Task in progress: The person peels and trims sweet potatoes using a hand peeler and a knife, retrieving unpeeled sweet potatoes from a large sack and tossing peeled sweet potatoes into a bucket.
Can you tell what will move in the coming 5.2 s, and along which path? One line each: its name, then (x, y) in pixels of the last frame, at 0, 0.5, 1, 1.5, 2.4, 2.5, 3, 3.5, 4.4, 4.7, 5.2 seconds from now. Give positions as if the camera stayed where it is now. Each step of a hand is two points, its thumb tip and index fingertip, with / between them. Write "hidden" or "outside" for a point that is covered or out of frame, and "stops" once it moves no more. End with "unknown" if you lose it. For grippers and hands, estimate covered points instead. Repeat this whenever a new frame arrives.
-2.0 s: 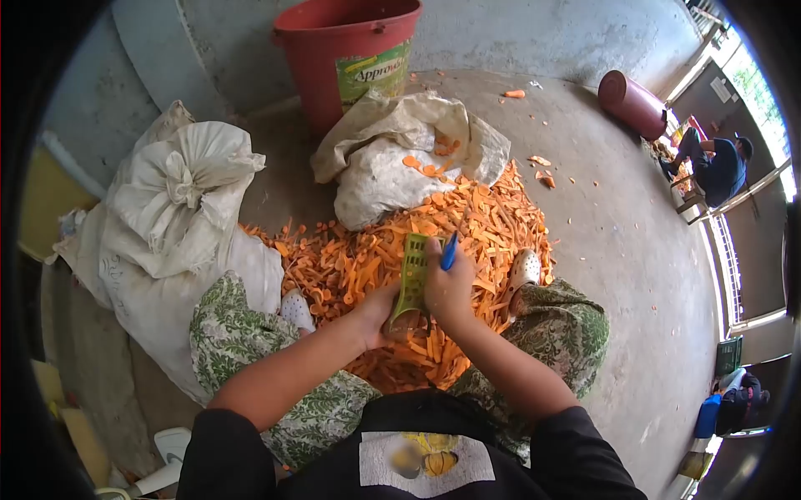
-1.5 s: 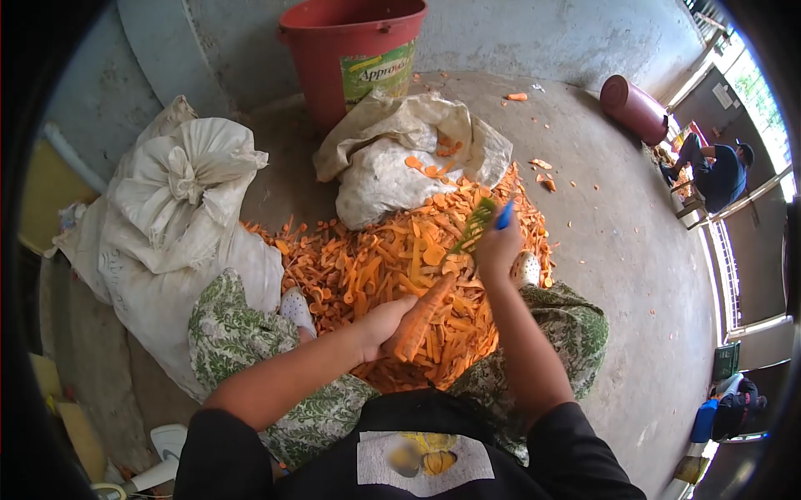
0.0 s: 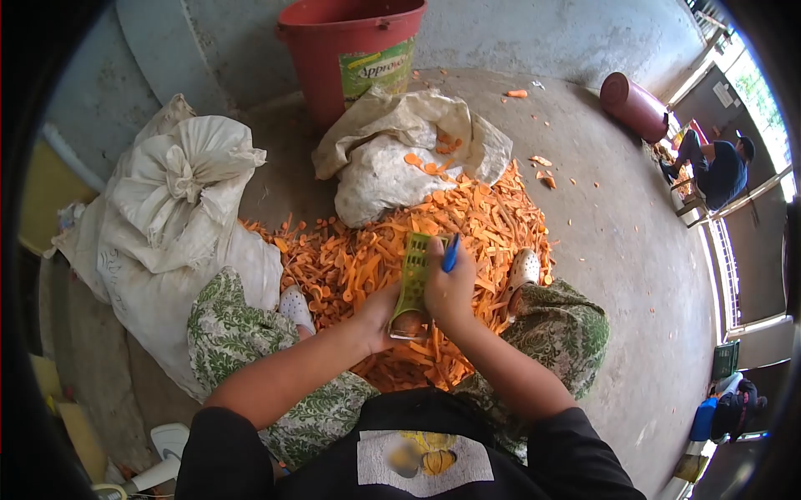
green hand peeler: (413, 278) (497, 224) (447, 249) (416, 283) (494, 224) (498, 224) (430, 266) (463, 238) (476, 232) (450, 250) (444, 290)
blue-handled knife: (452, 247) (536, 214) (485, 226) (452, 258) (527, 211) (537, 210) (466, 234) (500, 219) (516, 211) (496, 215) (437, 245)
orange sweet potato: (408, 321) (423, 308) (420, 323) (415, 327) (444, 340) (429, 324) (415, 319) (412, 313) (412, 293) (402, 286) (386, 250)
left hand: (408, 278)/(430, 290) (414, 284)/(435, 307) (417, 293)/(434, 315) (411, 282)/(434, 299) (435, 313)/(447, 341) (428, 305)/(442, 330) (416, 285)/(435, 301) (409, 291)/(427, 313) (409, 280)/(424, 300) (402, 267)/(420, 288) (396, 257)/(395, 258)
right hand: (437, 238)/(436, 257) (524, 205)/(513, 217) (472, 218)/(468, 228) (440, 247)/(439, 259) (519, 205)/(509, 211) (521, 206)/(509, 213) (451, 230)/(451, 248) (486, 212)/(475, 225) (502, 206)/(496, 224) (474, 214)/(468, 238) (438, 255)/(448, 258)

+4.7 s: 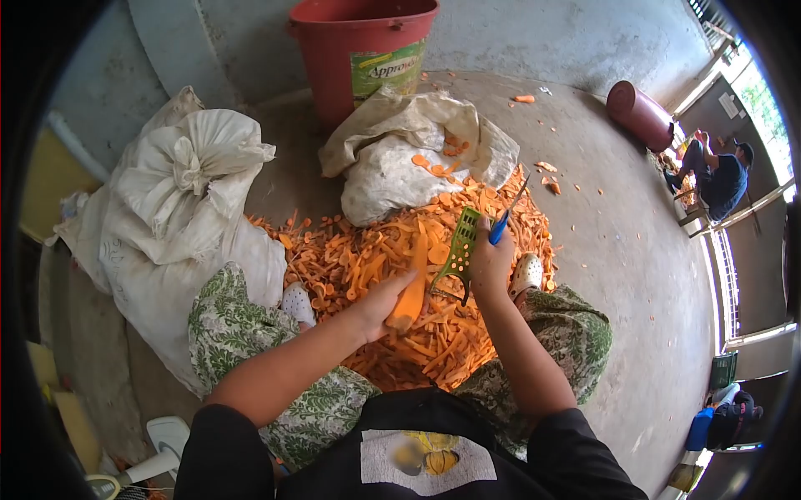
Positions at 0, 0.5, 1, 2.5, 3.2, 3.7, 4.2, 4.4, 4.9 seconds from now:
green hand peeler: (459, 250) (452, 290) (455, 294) (432, 306) (465, 268) (447, 297) (431, 311) (430, 307) (460, 296)
blue-handled knife: (506, 217) (447, 245) (442, 248) (415, 260) (474, 234) (438, 250) (420, 263) (420, 261) (456, 252)
orange sweet potato: (411, 285) (396, 248) (407, 256) (400, 245) (414, 264) (397, 261) (395, 262) (395, 261) (399, 267)
left hand: (412, 266)/(428, 287) (406, 255)/(405, 256) (408, 281)/(401, 263) (405, 276)/(403, 262) (415, 284)/(411, 259) (410, 280)/(405, 257) (404, 271)/(396, 257) (402, 268)/(396, 255) (399, 279)/(386, 251)
right hand: (484, 215)/(478, 239) (448, 255)/(457, 259) (446, 263)/(455, 267) (434, 280)/(441, 275) (467, 253)/(468, 257) (448, 267)/(450, 270) (434, 280)/(440, 280) (434, 279)/(436, 280) (464, 273)/(471, 281)

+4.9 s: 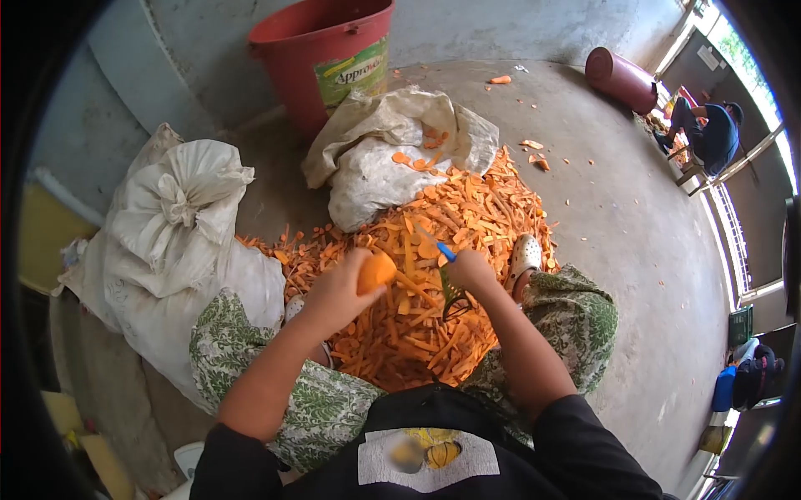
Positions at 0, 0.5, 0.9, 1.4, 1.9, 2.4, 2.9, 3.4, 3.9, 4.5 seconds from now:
green hand peeler: (451, 290) (482, 271) (527, 260) (526, 249) (505, 235) (497, 229) (500, 230) (492, 233) (492, 236) (470, 239)
blue-handled knife: (441, 246) (476, 216) (553, 211) (555, 204) (529, 192) (522, 187) (524, 187) (511, 190) (510, 195) (499, 190)
orange sweet potato: (376, 271) outside hidden hidden hidden hidden hidden hidden hidden hidden
large knotted white sack: (171, 259) (171, 259) (171, 259) (168, 246) (170, 244) (169, 248) (169, 247) (169, 241) (169, 238) (160, 268)
left hand: (377, 283)/(361, 257) (242, 9)/outside (200, 198)/(196, 203) (182, 247)/(186, 253) (157, 242)/(151, 227) (156, 211)/(141, 193) (161, 198)/(155, 189) (197, 214)/(194, 212) (200, 205)/(198, 206) (228, 161)/(250, 166)
right hand: (451, 266)/(460, 273) (484, 241)/(487, 244) (531, 223)/(533, 237) (534, 221)/(531, 229) (508, 207)/(504, 211) (500, 201)/(498, 205) (503, 201)/(500, 206) (493, 205)/(491, 211) (494, 208)/(493, 213) (473, 205)/(472, 212)

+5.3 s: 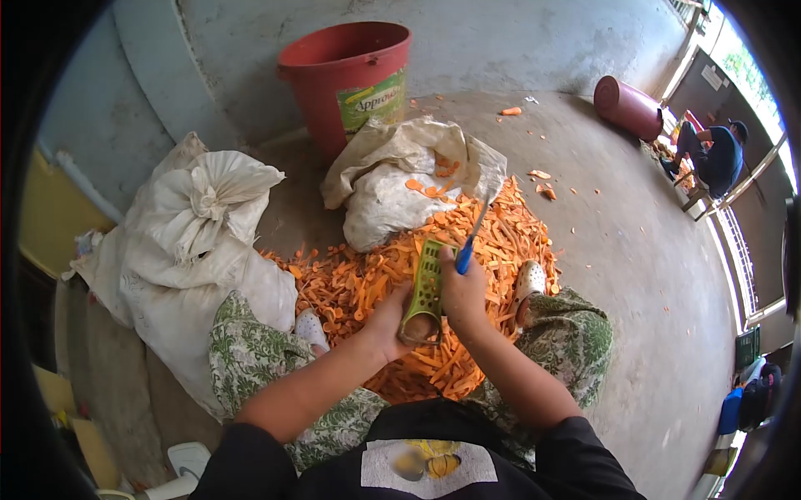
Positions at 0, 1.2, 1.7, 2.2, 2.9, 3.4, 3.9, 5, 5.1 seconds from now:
green hand peeler: (427, 287) (416, 291) (434, 268) (439, 265) (417, 292) (455, 253) (483, 238) (419, 291) (438, 268)
blue-handled knife: (471, 241) (449, 257) (478, 235) (470, 241) (448, 263) (500, 225) (513, 222) (449, 264) (472, 244)
orange sweet potato: (418, 325) (415, 328) (409, 314) (417, 325) (417, 330) (411, 308) (430, 327) (415, 330) (420, 327)
left hand: (411, 282)/(434, 288) (411, 289)/(429, 295) (408, 284)/(431, 297) (416, 298)/(433, 314) (413, 291)/(433, 300) (409, 285)/(430, 298) (424, 304)/(443, 327) (414, 290)/(435, 303) (418, 298)/(438, 313)
right hand: (447, 246)/(444, 269) (430, 252)/(434, 268) (452, 236)/(446, 251) (459, 234)/(458, 242) (432, 257)/(437, 267) (476, 223)/(467, 236) (501, 220)/(498, 232) (432, 265)/(439, 264) (459, 240)/(462, 245)

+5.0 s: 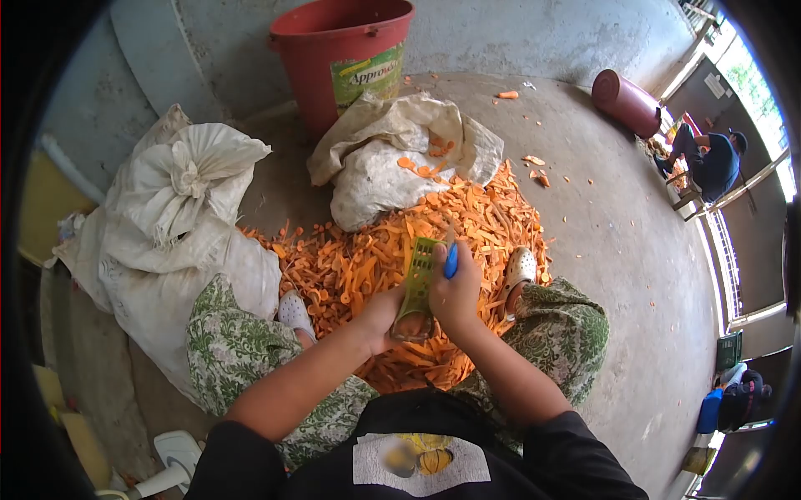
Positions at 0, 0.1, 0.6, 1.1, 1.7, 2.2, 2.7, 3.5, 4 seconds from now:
green hand peeler: (418, 281) (438, 256) (422, 280) (460, 241) (505, 220) (458, 288) (442, 304) (422, 305) (429, 293)
blue-handled knife: (452, 252) (477, 231) (460, 252) (511, 215) (544, 210) (448, 246) (430, 254) (408, 261) (425, 255)
orange sweet potato: (412, 324) (417, 320) (413, 321) (415, 311) (428, 325) (395, 264) (404, 293) (386, 265) (393, 277)
left hand: (411, 280)/(434, 294) (415, 288)/(437, 305) (407, 276)/(430, 287) (413, 284)/(435, 305) (419, 300)/(438, 326) (408, 277)/(406, 271) (428, 306)/(420, 280) (396, 285)/(388, 253) (400, 297)/(399, 272)
right hand: (434, 253)/(440, 252) (463, 227)/(466, 232) (443, 244)/(443, 252) (485, 214)/(476, 226) (524, 205)/(514, 214) (452, 263)/(455, 260) (430, 269)/(434, 272) (426, 278)/(433, 275) (436, 272)/(440, 270)

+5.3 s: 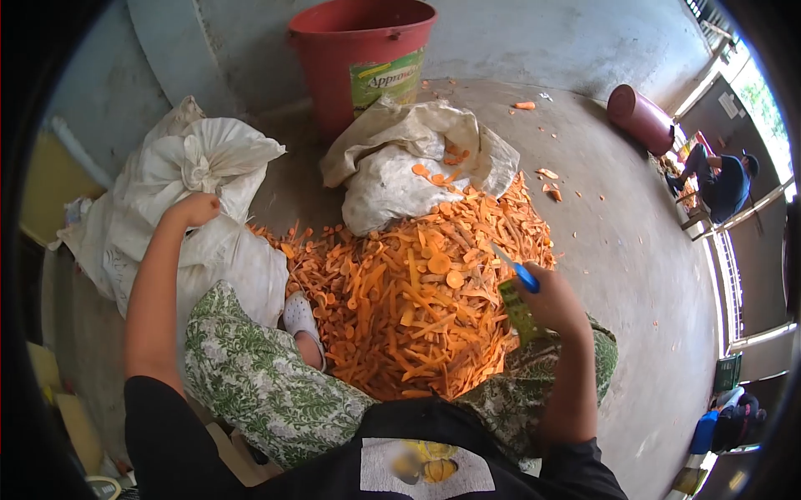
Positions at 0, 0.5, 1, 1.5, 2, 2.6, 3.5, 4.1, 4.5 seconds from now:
green hand peeler: (517, 310) (525, 301) (515, 283) (507, 278) (504, 278) (562, 276) hidden hidden (502, 267)
blue-handled knife: (517, 269) (538, 269) (528, 256) (517, 252) (511, 249) (567, 235) (620, 370) (634, 497) (569, 230)
orange sweet potato: hidden hidden hidden hidden hidden hidden (173, 273) (189, 262) (406, 280)
large knotted white sack: (183, 231) (183, 218) (186, 209) (191, 204) (189, 204) (189, 178) (182, 276) stops
left hand: (216, 216)/(217, 212) (199, 234)/(181, 196) (198, 197)/(194, 178) (210, 208)/(202, 208) (210, 202)/(203, 204) (207, 176)/(214, 181) (174, 262)/(167, 264) (174, 251)/(207, 236) (400, 257)/(419, 273)
right hand: (519, 287)/(525, 288) (529, 273)/(535, 280) (520, 260)/(527, 268) (511, 255)/(518, 260) (507, 258)/(516, 261) (573, 219)/(556, 247) unknown

